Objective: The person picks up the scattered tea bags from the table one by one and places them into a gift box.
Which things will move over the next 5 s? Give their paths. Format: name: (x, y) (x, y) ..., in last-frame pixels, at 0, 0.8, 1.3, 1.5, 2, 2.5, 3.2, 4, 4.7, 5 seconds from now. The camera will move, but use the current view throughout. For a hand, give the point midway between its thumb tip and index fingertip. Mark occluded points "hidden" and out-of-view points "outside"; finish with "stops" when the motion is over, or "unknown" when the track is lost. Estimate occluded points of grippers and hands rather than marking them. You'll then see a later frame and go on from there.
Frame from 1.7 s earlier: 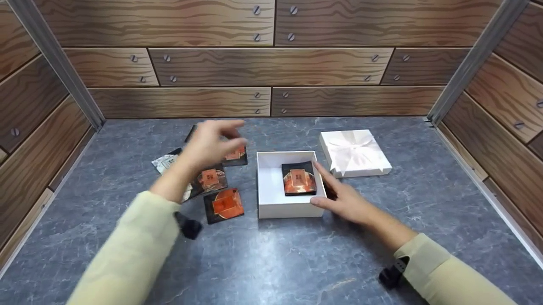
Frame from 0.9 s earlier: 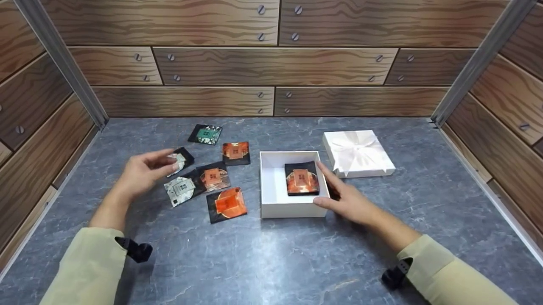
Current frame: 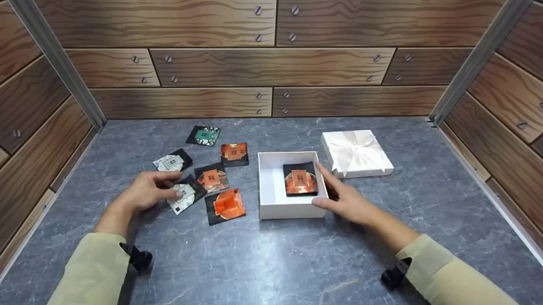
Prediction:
white and black tea bag: (184, 194) (184, 197) (184, 198) (181, 197) (175, 190) (188, 165) (258, 148) (294, 168) (302, 172) (303, 175)
left hand: (194, 187) (197, 190) (199, 194) (196, 193) (186, 185) (196, 166) (263, 155) (299, 170) (306, 175) (306, 177)

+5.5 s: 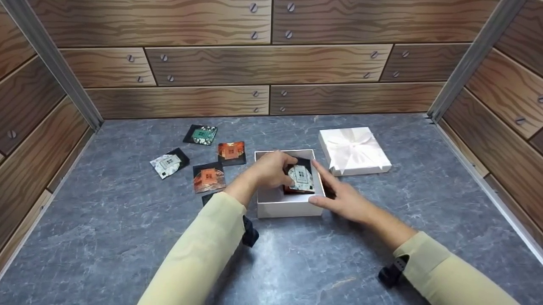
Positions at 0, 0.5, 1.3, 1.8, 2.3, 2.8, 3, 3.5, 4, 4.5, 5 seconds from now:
white and black tea bag: (169, 163) (169, 163) (169, 163) (169, 163) (169, 163) (167, 162) (168, 161) (166, 166) (156, 175) (154, 186) (150, 183)
left hand: (303, 176) (301, 173) (235, 141) (183, 147) (175, 156) (178, 161) (178, 162) (179, 166) (176, 175) (170, 182) (166, 178)

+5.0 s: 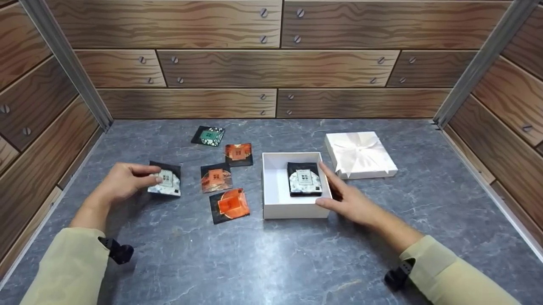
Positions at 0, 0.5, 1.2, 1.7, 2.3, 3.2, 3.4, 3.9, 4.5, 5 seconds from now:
white and black tea bag: (165, 180) (197, 156) (269, 146) (294, 160) (306, 171) (307, 174) stops
left hand: (174, 177) (200, 158) (270, 150) (296, 164) (308, 172) (310, 179) (309, 177) (307, 177) (300, 165) (255, 144)

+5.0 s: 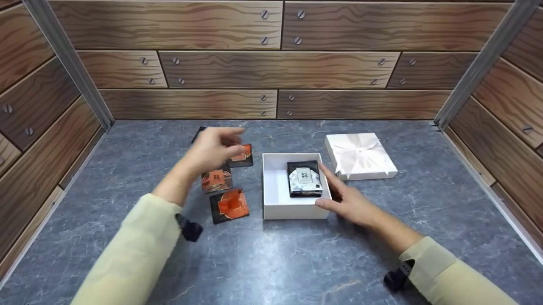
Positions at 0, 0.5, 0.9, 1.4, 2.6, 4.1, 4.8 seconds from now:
left hand: (255, 144) (230, 168) (236, 191) (238, 199) (242, 206) (234, 210) (232, 194)

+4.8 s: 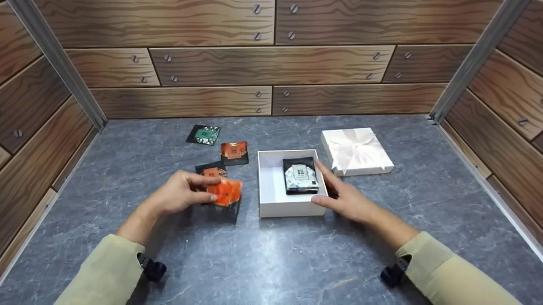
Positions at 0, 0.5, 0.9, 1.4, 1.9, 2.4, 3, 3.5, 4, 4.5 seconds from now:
bright orange and black tea bag: (222, 199) (231, 168) (268, 156) (292, 164) (299, 168) (302, 171) stops
left hand: (228, 193) (235, 169) (269, 159) (295, 165) (304, 167) (308, 170) (309, 175) (307, 175) (292, 150) (235, 129)

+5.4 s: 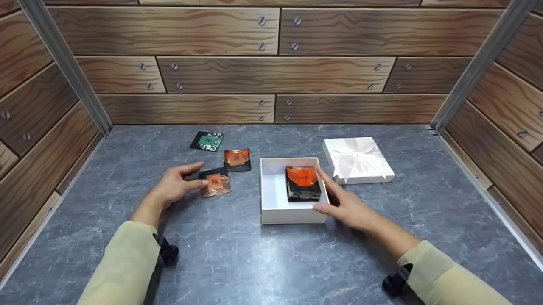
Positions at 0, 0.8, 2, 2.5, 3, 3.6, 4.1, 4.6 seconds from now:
copper orange and black tea bag: (215, 182) (214, 181) (212, 179) (214, 165) (264, 151) (295, 167) (305, 175) (305, 177)
left hand: (217, 176) (218, 183) (217, 183) (217, 167) (268, 156) (297, 168) (306, 174) (309, 177)

